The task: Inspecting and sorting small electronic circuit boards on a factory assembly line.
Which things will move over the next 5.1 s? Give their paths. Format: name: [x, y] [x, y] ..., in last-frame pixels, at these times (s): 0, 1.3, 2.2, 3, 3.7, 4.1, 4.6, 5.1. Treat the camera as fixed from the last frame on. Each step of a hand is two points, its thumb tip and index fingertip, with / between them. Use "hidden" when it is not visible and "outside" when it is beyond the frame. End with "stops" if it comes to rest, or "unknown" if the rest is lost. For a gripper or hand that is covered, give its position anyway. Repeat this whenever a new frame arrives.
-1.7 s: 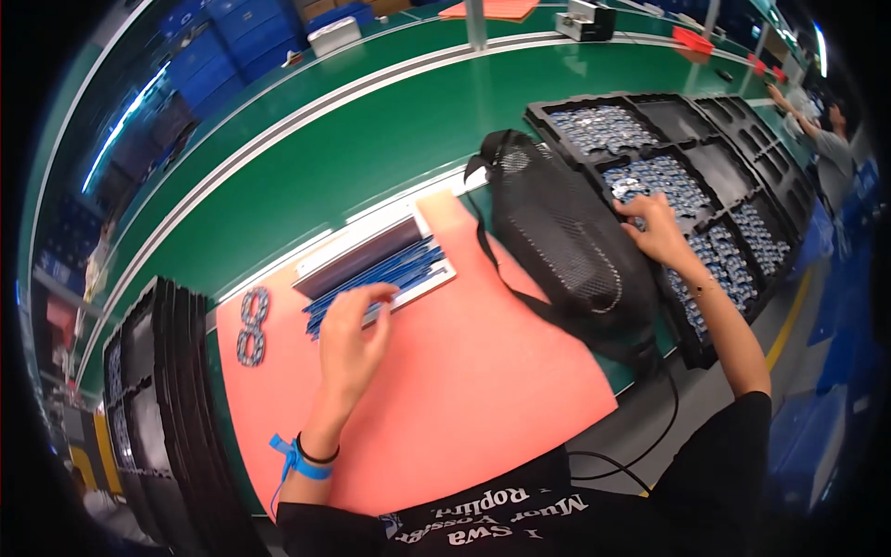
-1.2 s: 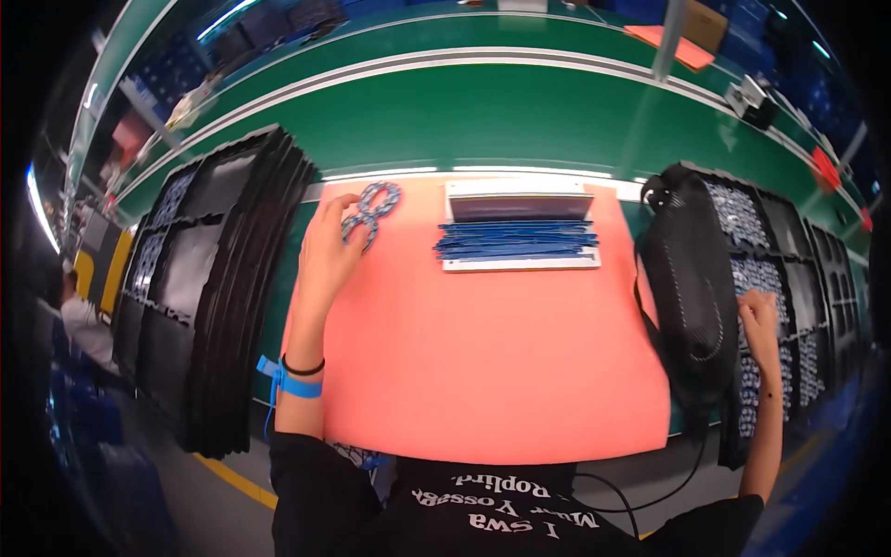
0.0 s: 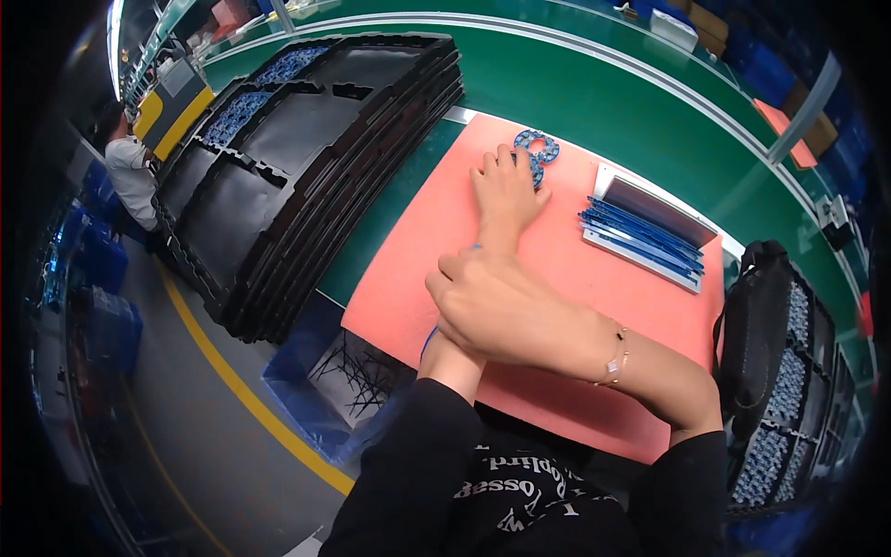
ring-shaped blue circuit board set: [536, 146] [536, 146] [683, 185] [682, 206] [672, 194] [663, 178] stops
ring-shaped blue circuit board set: [530, 170] [529, 172] [724, 232] [698, 212] [701, 228] stops
left hand: [536, 183]/[514, 157] [532, 185]/[510, 159] [681, 197]/[675, 168] [667, 145]/[676, 177] [685, 181]/[685, 204] [685, 189]/[683, 196] [685, 178]/[676, 193] [685, 179]/[680, 193]
right hand: [450, 313]/[455, 302] [426, 326]/[435, 314] [708, 163]/[704, 170] [721, 169]/[705, 171] [745, 183]/[727, 175] [702, 176]/[706, 171] [703, 169]/[704, 174] [705, 175]/[709, 182]

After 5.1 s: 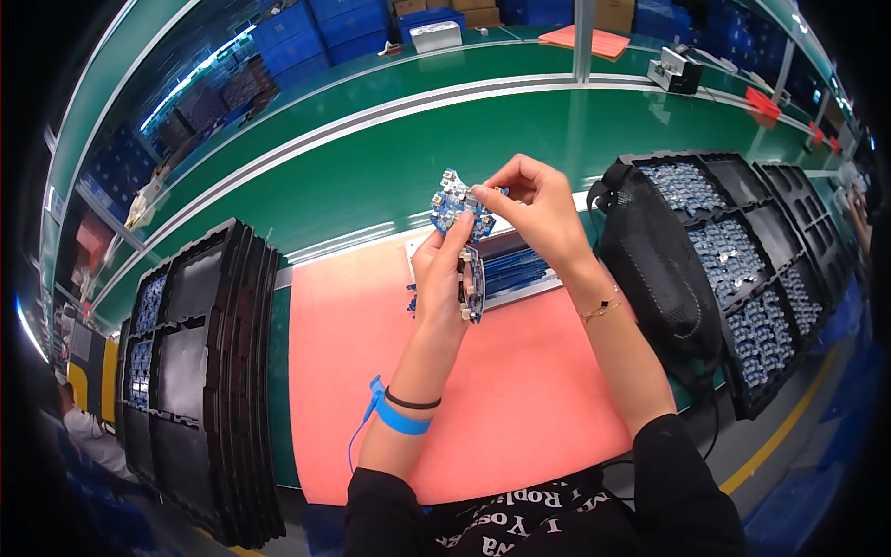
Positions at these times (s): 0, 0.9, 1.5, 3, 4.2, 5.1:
ring-shaped blue circuit board set: [461, 206] [643, 307] [819, 282] [802, 293] [816, 296] [816, 296]
ring-shaped blue circuit board set: [471, 284] [543, 379] [614, 396] [627, 386] [646, 361] [642, 291]
left hand: [463, 213]/[472, 225] [572, 322]/[584, 334] [640, 374]/[637, 385] [630, 356]/[642, 380] [653, 309]/[647, 305] [628, 257]/[621, 232]
right hand: [476, 194]/[488, 194] [638, 375]/[666, 367] [823, 282]/[825, 284] [814, 309]/[809, 298] [754, 296]/[748, 282] [659, 292]/[651, 283]

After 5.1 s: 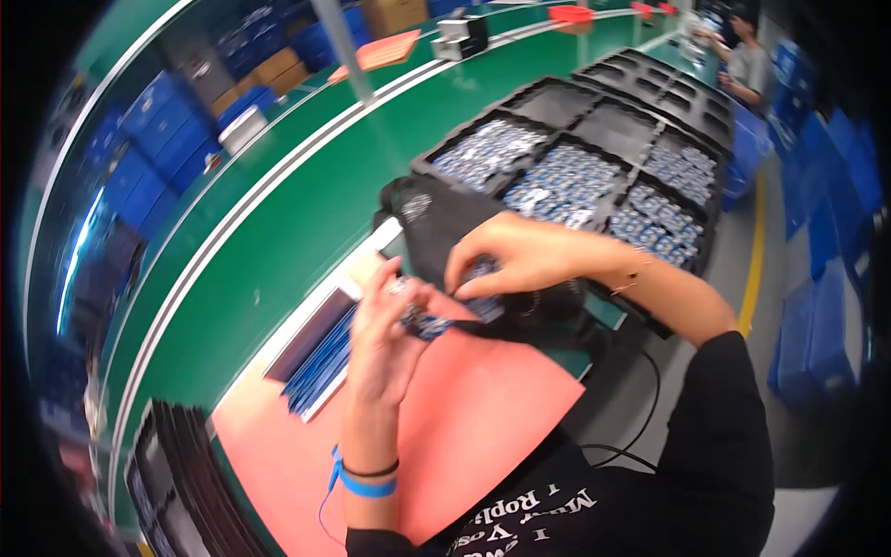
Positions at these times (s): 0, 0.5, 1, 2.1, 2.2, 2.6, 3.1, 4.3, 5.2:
ring-shaped blue circuit board set: [448, 304] [433, 305] [419, 298] [422, 304] [422, 305] [425, 307] [415, 302] [522, 342] [662, 129]
right hand: [466, 295]/[457, 288] [432, 300]/[407, 247] [435, 205]/[407, 213] [493, 262]/[432, 232] [491, 264]/[433, 235] [490, 249]/[451, 252] [468, 341]/[442, 321] [561, 358]/[553, 354] [673, 141]/[670, 138]

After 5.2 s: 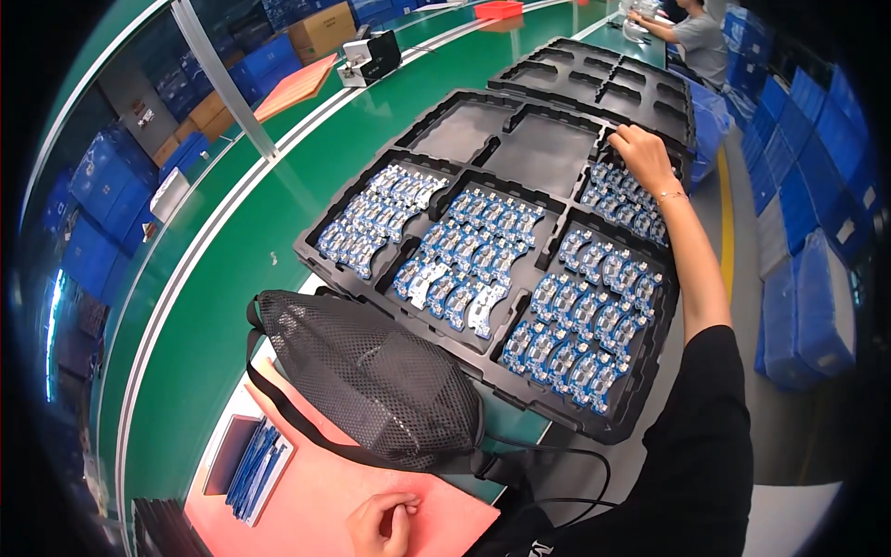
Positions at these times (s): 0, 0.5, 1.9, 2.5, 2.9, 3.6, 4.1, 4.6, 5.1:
ring-shaped blue circuit board set: [610, 132] [612, 140] [615, 156] stops
right hand: [624, 147]/[621, 143] [625, 147]/[618, 139] [627, 155]/[628, 154] [633, 160]/[614, 151] [637, 169]/[615, 158] [671, 176]/[662, 167] [672, 179]/[661, 165] [659, 168]/[651, 160] [646, 169]/[631, 153]

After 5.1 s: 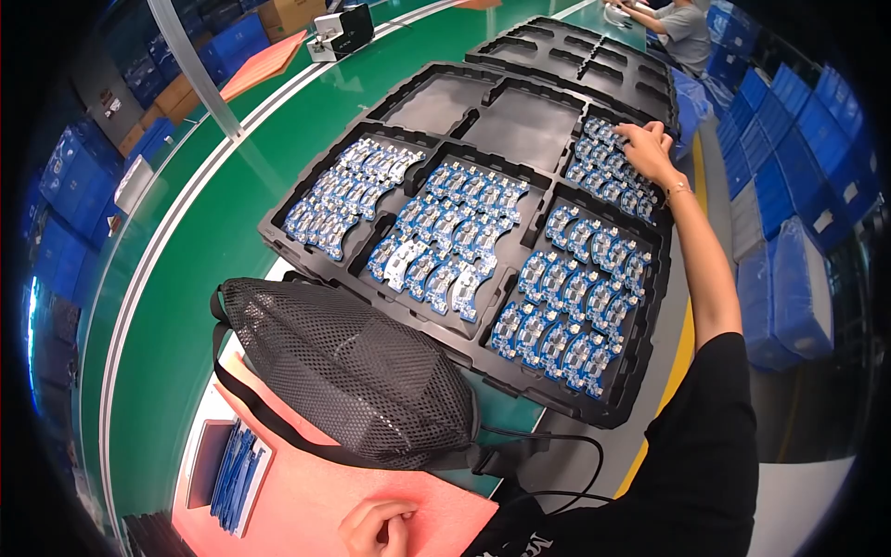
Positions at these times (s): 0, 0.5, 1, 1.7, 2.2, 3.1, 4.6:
left hand: [396, 513]/[410, 508] [397, 513]/[409, 506] [398, 520]/[400, 512] outside outside [244, 543]/[238, 536] outside
right hand: [630, 149]/[615, 132] [622, 149]/[599, 130] [564, 360]/[483, 291] outside outside outside outside

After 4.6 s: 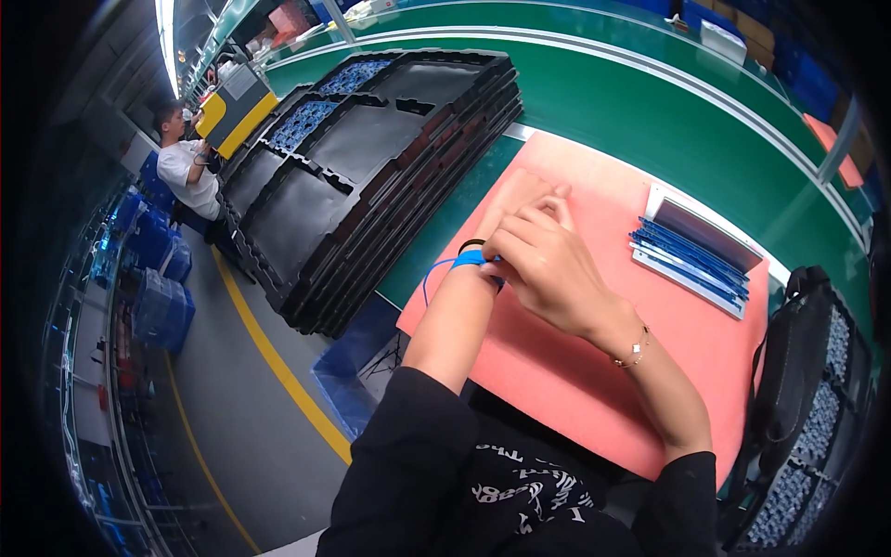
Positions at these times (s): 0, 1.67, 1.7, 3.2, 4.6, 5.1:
blue six-ring circuit board panel: [301, 124] [301, 124] [301, 124] [306, 126] [331, 367] [388, 423]
left hand: [542, 207]/[542, 197] [552, 116]/[555, 109] [547, 114]/[549, 106] [328, 119]/[314, 134] [258, 399]/[300, 359] [320, 449]/[361, 414]
right hand: [486, 270]/[492, 259] [536, 227]/[541, 216] [534, 229]/[540, 218] [507, 305]/[497, 290] [385, 332]/[353, 295] [358, 393]/[356, 384]

